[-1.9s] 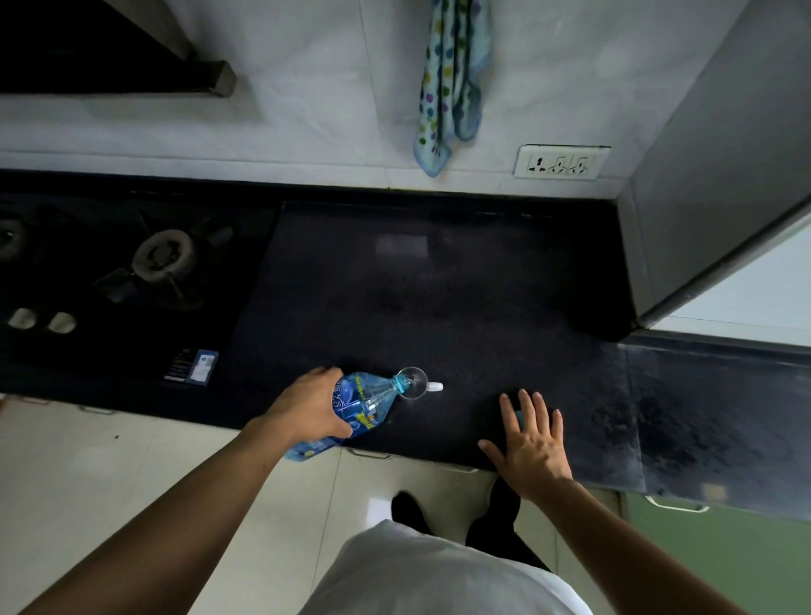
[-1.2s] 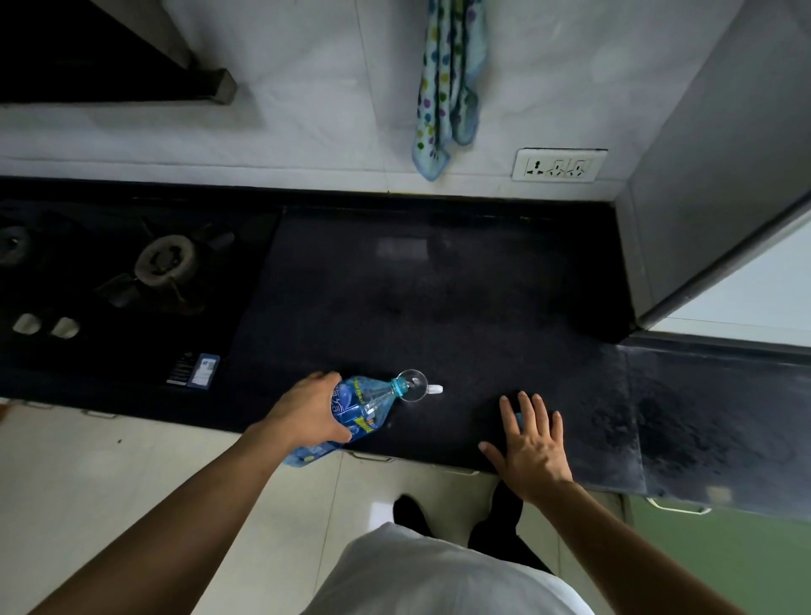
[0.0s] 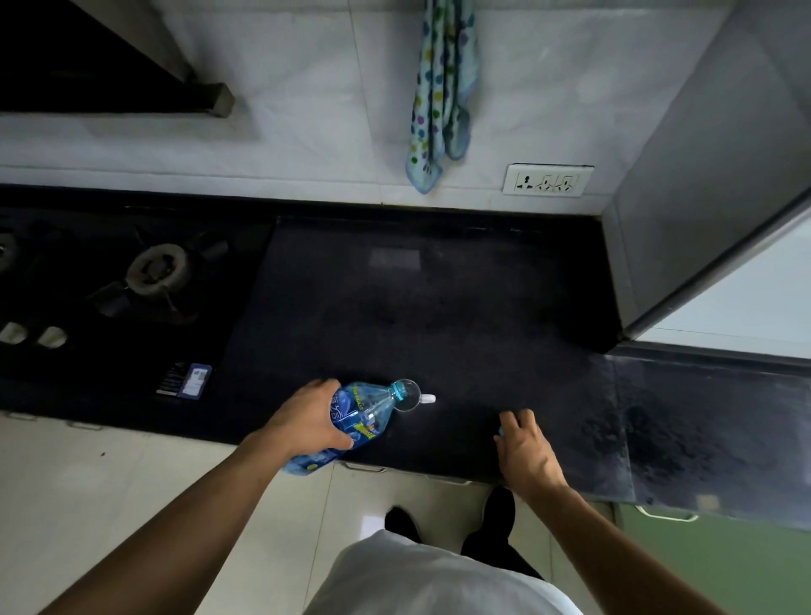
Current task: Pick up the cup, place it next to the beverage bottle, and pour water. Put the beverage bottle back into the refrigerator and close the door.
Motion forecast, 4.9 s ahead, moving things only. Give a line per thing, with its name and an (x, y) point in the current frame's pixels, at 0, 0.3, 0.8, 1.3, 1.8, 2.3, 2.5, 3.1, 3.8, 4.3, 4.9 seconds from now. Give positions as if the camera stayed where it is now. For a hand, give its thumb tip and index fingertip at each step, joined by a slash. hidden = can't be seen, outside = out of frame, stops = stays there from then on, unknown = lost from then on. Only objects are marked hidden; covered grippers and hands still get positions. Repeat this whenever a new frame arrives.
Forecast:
blue plastic beverage bottle: (343, 424) (355, 414) (374, 387) (379, 361) (393, 323) (407, 307) (407, 311) (413, 326) (428, 324) (335, 335) outside
light blue bottle cap: (478, 414) (469, 410) (430, 329) (440, 292) (451, 234) (479, 214) (479, 222) hidden hidden (341, 207) outside
left hand: (352, 447)/(342, 403) (365, 437)/(352, 396) (387, 414)/(373, 358) (394, 388)/(380, 330) (409, 352)/(390, 288) (428, 337)/(405, 269) (420, 346)/(406, 268) (426, 357)/(425, 284) (446, 361)/(422, 287) (354, 354)/(314, 300) outside
right hand: (499, 439)/(504, 423) (463, 414)/(464, 407) (429, 336)/(424, 317) (444, 305)/(420, 283) (439, 225)/(434, 223) (463, 220)/(471, 219) (445, 221)/(505, 233) (471, 201)/(510, 239) (484, 216)/(534, 273) (436, 282)/(370, 307) outside

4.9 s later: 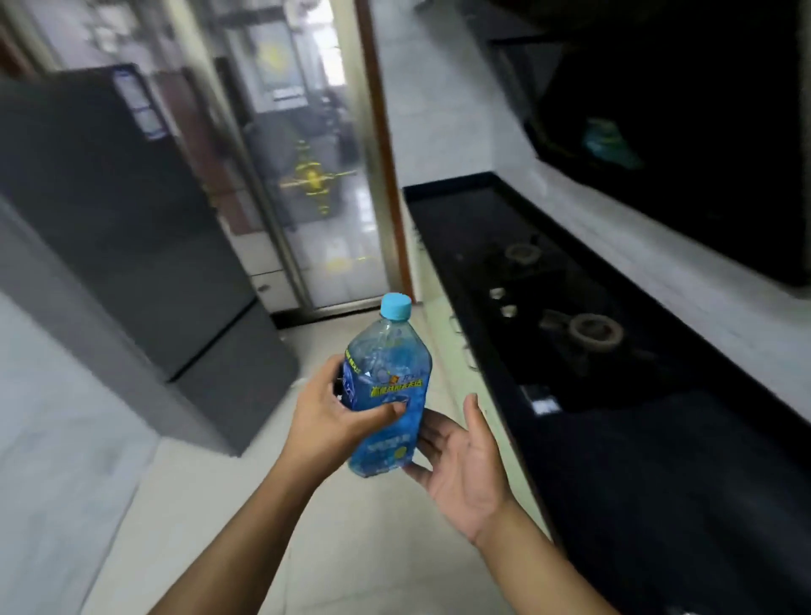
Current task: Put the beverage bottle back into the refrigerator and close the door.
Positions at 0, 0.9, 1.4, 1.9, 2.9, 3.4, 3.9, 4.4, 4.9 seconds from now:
blue plastic beverage bottle: (385, 396) (67, 277) (42, 235) outside outside outside outside outside (56, 167)
light blue bottle cap: (395, 306) (49, 217) (11, 186) outside outside outside outside outside (34, 127)
dark gray upper refrigerator door: (127, 222) (127, 222) (127, 222) (127, 222) (127, 222) (125, 202) (176, 213) (217, 206) (237, 183)
left hand: (400, 414)/(374, 369) (105, 288)/(79, 275) (61, 242)/(29, 238) outside outside outside outside (9, 192)/(18, 189) (79, 177)/(72, 176)
right hand: (466, 392)/(408, 409) (162, 276)/(133, 303) (103, 229)/(82, 258) (36, 223)/(18, 247) outside outside (46, 169)/(43, 147) (76, 164)/(86, 150) (111, 148)/(125, 141)

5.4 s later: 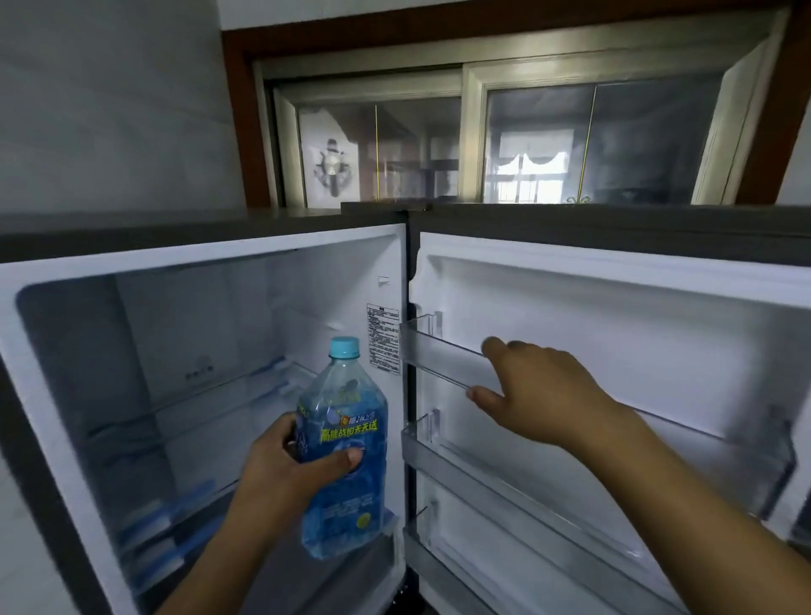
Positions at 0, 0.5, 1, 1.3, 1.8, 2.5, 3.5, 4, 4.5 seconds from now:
blue plastic beverage bottle: (343, 457) (327, 376) (303, 351) (298, 355) (301, 357) (302, 356) (302, 356) (302, 356) hidden
light blue bottle cap: (345, 347) (326, 302) (300, 297) (296, 308) (294, 314) (297, 310) (297, 310) hidden hidden
dark gray upper refrigerator door: (596, 437) (578, 400) (570, 382) (564, 377) (556, 373) (582, 404) (610, 477) (429, 570) (208, 515)
left hand: (361, 465)/(336, 432) (343, 383)/(326, 359) (318, 351)/(297, 339) (312, 357)/(290, 346) (316, 363)/(292, 348) (460, 330)/(456, 308) (556, 501)/(515, 440) unknown
right hand: (466, 383)/(488, 358) (420, 354)/(411, 317) (437, 355)/(437, 323) (445, 359)/(454, 348) (454, 366)/(459, 351) (449, 361)/(464, 348) outside (425, 599)/(559, 328) outside/(86, 379)

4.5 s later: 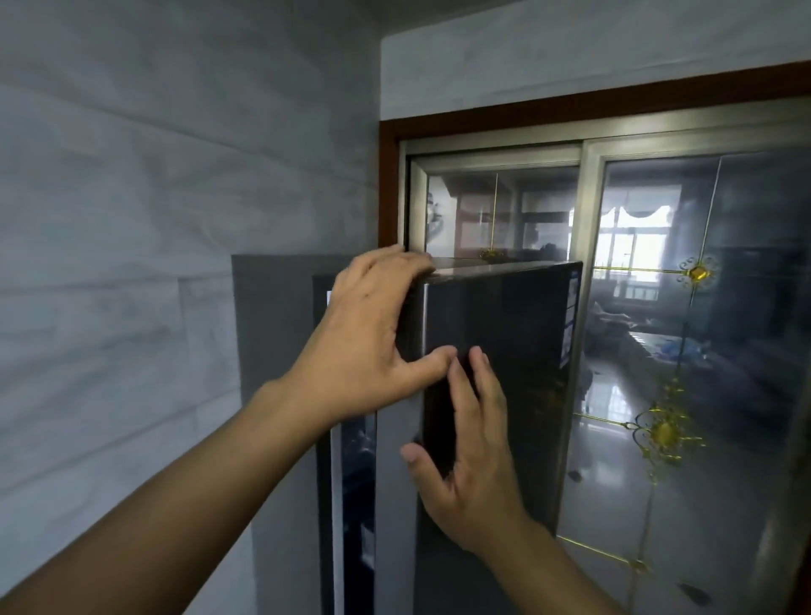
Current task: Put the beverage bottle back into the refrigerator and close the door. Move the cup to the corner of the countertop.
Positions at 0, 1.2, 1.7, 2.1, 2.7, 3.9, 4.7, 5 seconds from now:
dark gray upper refrigerator door: (488, 444) (447, 461) (447, 461) hidden hidden hidden hidden hidden
left hand: (454, 347)/(439, 263) outside unknown
right hand: (408, 436)/(455, 352) outside unknown

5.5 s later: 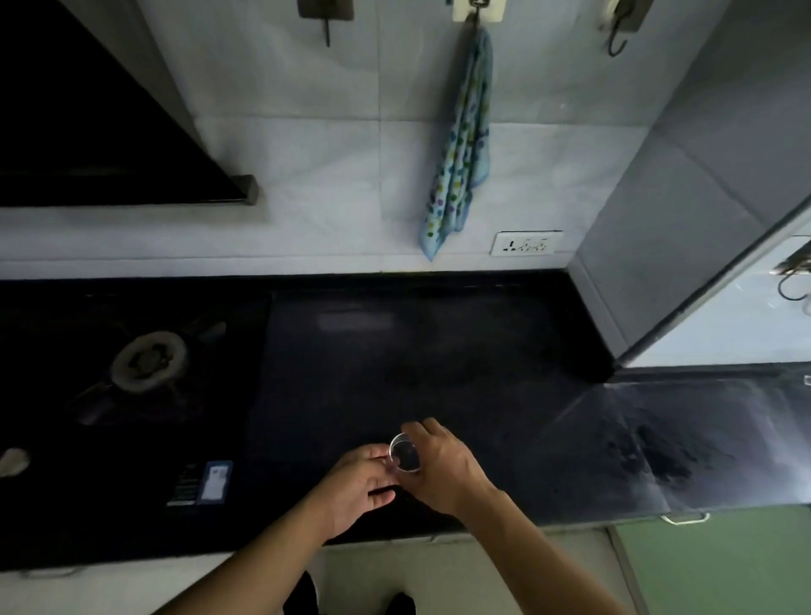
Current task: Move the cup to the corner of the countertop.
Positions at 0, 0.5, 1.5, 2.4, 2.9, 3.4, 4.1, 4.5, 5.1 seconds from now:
small clear cup with white handle: (407, 453) (308, 481) outside outside outside outside outside outside outside
left hand: (391, 473)/(402, 456) (289, 507)/(296, 486) outside outside outside outside outside outside outside
right hand: (390, 465)/(400, 422) (277, 514)/(287, 460) outside outside outside outside outside outside outside

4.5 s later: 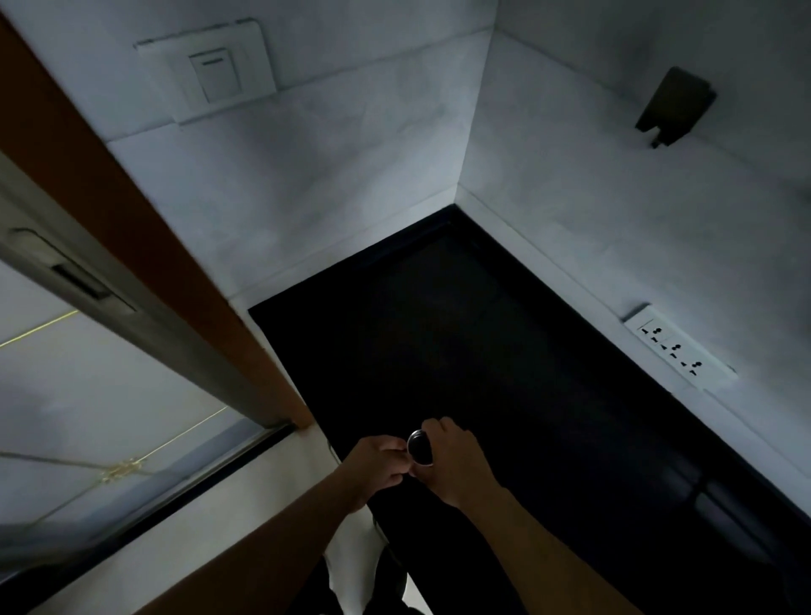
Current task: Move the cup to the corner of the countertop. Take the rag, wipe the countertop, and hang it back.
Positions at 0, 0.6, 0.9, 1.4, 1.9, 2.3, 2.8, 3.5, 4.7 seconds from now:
left hand: (408, 470)/(411, 458) (411, 469)/(418, 458) (408, 469)/(408, 454) (400, 480)/(402, 440) outside outside unknown
right hand: (406, 463)/(422, 431) (411, 468)/(426, 434) (415, 474)/(432, 430) (453, 526)/(482, 490) outside outside unknown

